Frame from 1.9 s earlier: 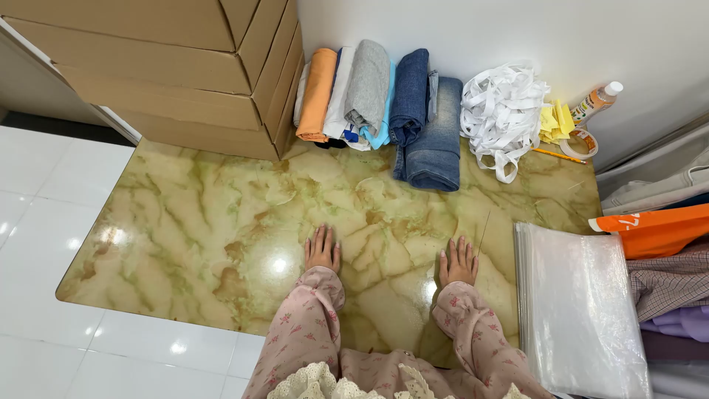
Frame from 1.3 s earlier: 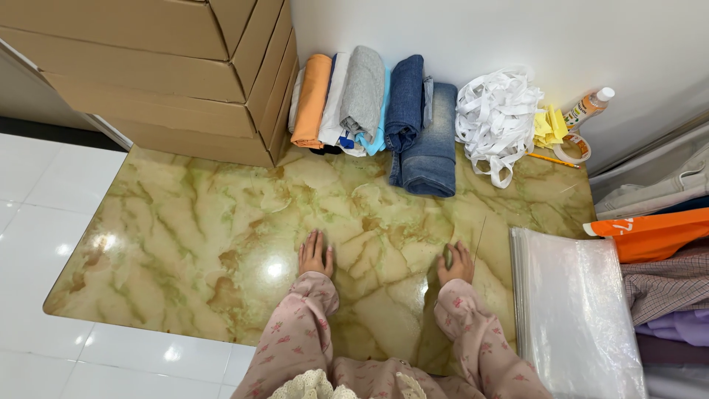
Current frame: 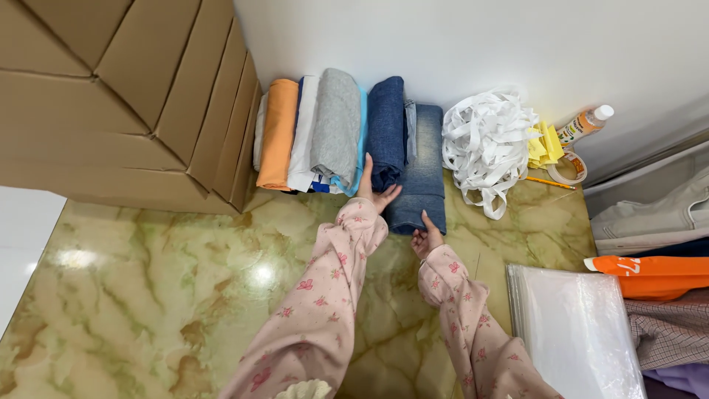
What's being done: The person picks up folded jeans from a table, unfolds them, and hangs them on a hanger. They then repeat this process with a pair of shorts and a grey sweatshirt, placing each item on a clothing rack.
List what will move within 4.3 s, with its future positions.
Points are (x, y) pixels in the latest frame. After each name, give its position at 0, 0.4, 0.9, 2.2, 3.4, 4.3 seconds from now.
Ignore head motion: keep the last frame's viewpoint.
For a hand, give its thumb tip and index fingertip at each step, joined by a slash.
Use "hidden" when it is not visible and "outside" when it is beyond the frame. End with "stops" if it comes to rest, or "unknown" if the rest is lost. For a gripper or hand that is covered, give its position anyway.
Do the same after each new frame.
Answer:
faded blue jeans: (422, 175) (415, 187) (423, 233) (411, 289) (381, 376) (263, 359)
dark blue denim shorts: (387, 131) (380, 139) (398, 162) stops
left hand: (367, 152)/(375, 180) (367, 164)/(366, 182) (375, 206)/(361, 212) (423, 312)/(404, 301) (367, 370)/(363, 376) (210, 363)/(206, 349)
right hand: (421, 209)/(421, 225) (416, 227)/(421, 238) (441, 286)/(447, 294) (417, 344)/(455, 300) outside/(420, 379) outside/(276, 374)

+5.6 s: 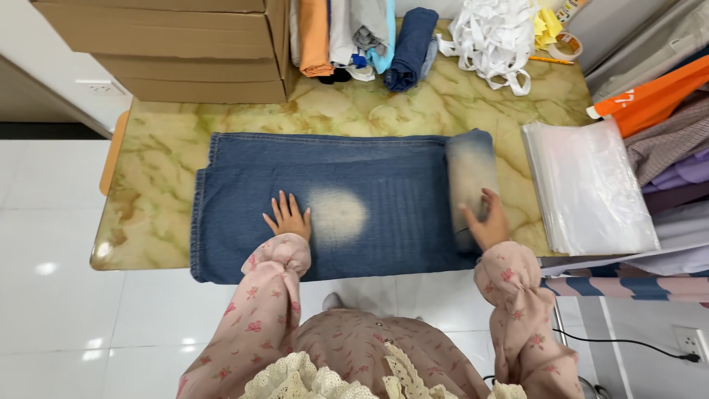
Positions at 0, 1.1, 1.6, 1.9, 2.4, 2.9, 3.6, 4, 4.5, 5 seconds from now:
faded blue jeans: (349, 207) (403, 216) (444, 228) (454, 224) (454, 202) (441, 190) (434, 189) (450, 181) (467, 184) (468, 209)
left hand: (310, 209)/(292, 193) (398, 187)/(382, 177) (399, 260)/(375, 261) (417, 231)/(396, 219) (423, 166)/(394, 148) (396, 108)/(386, 123) (426, 145)/(411, 147) (450, 118)/(440, 111) (474, 157)/(464, 153) (452, 188)/(443, 181)
right hand: (460, 207)/(482, 188) (495, 226)/(514, 193) (491, 213)/(503, 179) (493, 201)/(528, 184) (494, 173)/(508, 157) (513, 129)/(494, 142) (462, 147)/(472, 160) (489, 140)/(485, 148) (477, 171)/(494, 159) (490, 178)/(492, 171)

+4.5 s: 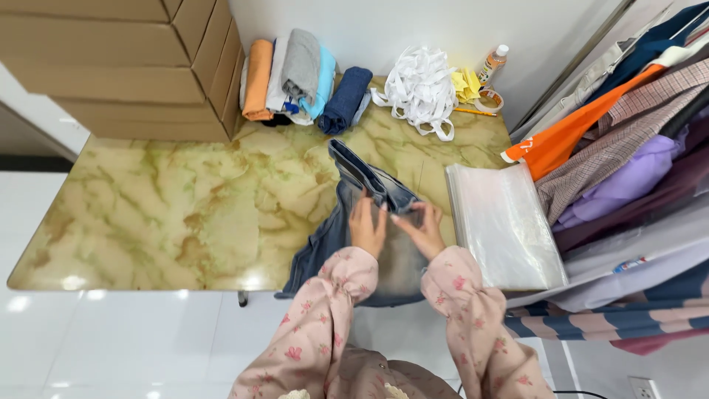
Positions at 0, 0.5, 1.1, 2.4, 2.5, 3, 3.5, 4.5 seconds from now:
faded blue jeans: (382, 233) (382, 258) (364, 271) (438, 392) (462, 396) outside outside (533, 370)
left hand: (386, 206)/(377, 202) (358, 237)/(350, 230) (290, 221)/(291, 211) (361, 225)/(366, 217) (390, 220)/(395, 213) (520, 282)/(527, 277) (533, 280)/(540, 274) (518, 269)/(521, 262)
right hand: (391, 220)/(412, 208) (408, 227)/(411, 220) (414, 247)/(428, 238) (613, 363)/(622, 347) (662, 388)/(687, 388) outside outside outside

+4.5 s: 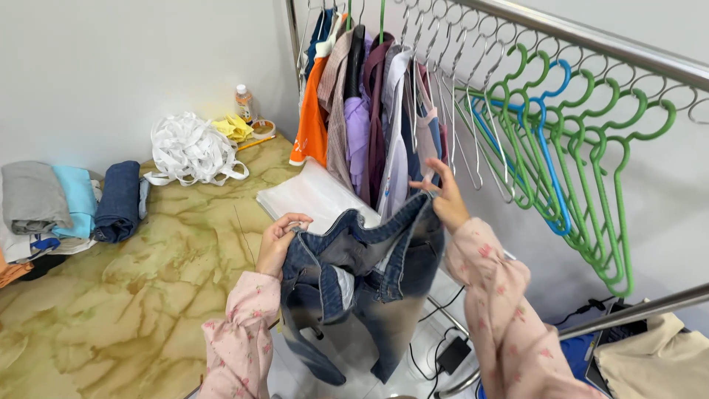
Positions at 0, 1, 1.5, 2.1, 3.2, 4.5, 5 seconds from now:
faded blue jeans: (360, 283) (348, 267) (363, 302) (350, 327) (347, 320) (344, 320) (354, 319)
silver metal wire hanger: hidden (435, 103) (475, 166) (350, 243) (360, 211) (378, 245) (387, 255)
left hand: (306, 225)/(308, 220) (278, 213)/(280, 205) (270, 209)/(261, 193) (234, 216)/(194, 214) (241, 204)/(243, 215) (254, 226)/(257, 237) (290, 264)/(311, 261)
right hand: (425, 178)/(432, 159) (447, 166)/(434, 175) (503, 255)/(483, 270) (476, 259)/(475, 282) (473, 256)/(458, 264) (430, 282)/(439, 280) (428, 257)/(439, 266)

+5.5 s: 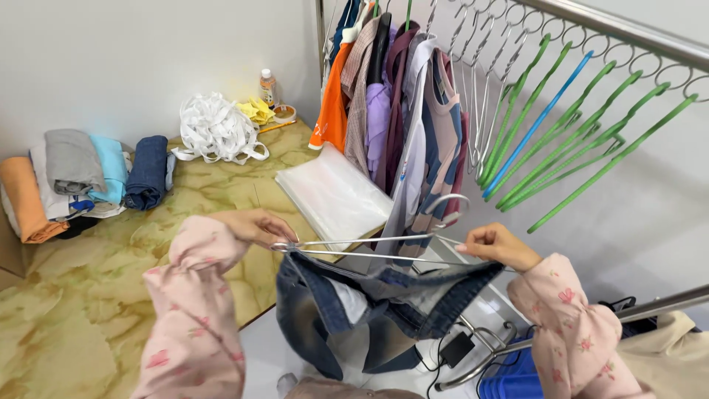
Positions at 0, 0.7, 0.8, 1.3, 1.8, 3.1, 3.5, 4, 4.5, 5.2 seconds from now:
faded blue jeans: (371, 305) (377, 300) (380, 303) (401, 329) (418, 353) (548, 319) (545, 278) (527, 269) (519, 280) (519, 280)
silver metal wire hanger: (415, 239) (427, 222) (429, 224) (483, 274) (484, 316) outside outside (659, 179) (676, 174) (676, 174)
left hand: (289, 236)/(299, 242) (339, 209)/(331, 220) (338, 207)/(330, 219) (387, 224)/(379, 233) (392, 250)/(395, 244) (565, 240)/(551, 228) (568, 231)/(560, 227) (560, 229)/(556, 232) (544, 229)/(539, 247) (484, 203)/(486, 222)
right hand: (457, 249)/(469, 257) (487, 266)/(498, 274) (492, 274)/(507, 283) (469, 271)/(471, 281) (477, 297)/(477, 304) (674, 213)/(667, 205) (684, 170)/(687, 161) (630, 178)/(634, 167) (624, 227)/(623, 223) (619, 224)/(639, 215)

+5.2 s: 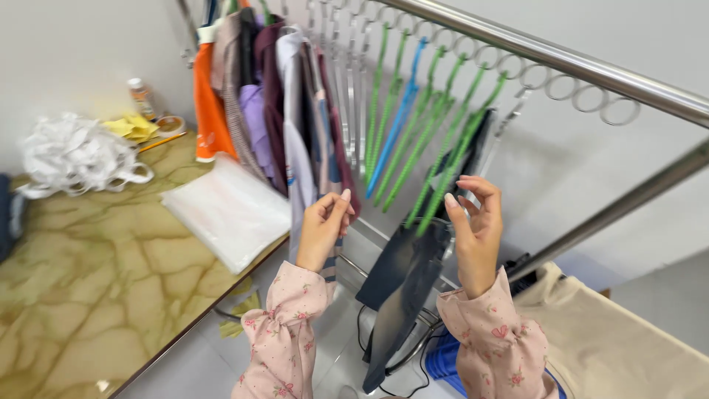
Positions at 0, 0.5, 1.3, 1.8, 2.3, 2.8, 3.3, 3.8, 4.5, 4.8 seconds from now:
dark blue denim shorts: (7, 218) (7, 218) (7, 218) (7, 218) (1, 220) (32, 271) (51, 319) outside (14, 367) outside
left hand: (347, 194)/(353, 212) (91, 264)/(114, 279) outside outside outside (37, 287)/(26, 313) (54, 322)/(20, 358) outside outside outside
right hand: (449, 197)/(464, 186) (221, 234)/(222, 231) (6, 281)/(13, 279) (25, 244)/(46, 229) (37, 246)/(41, 232) (91, 294)/(75, 279) (59, 299)/(100, 260) (21, 316)/(72, 289) (83, 307)/(87, 277) outside

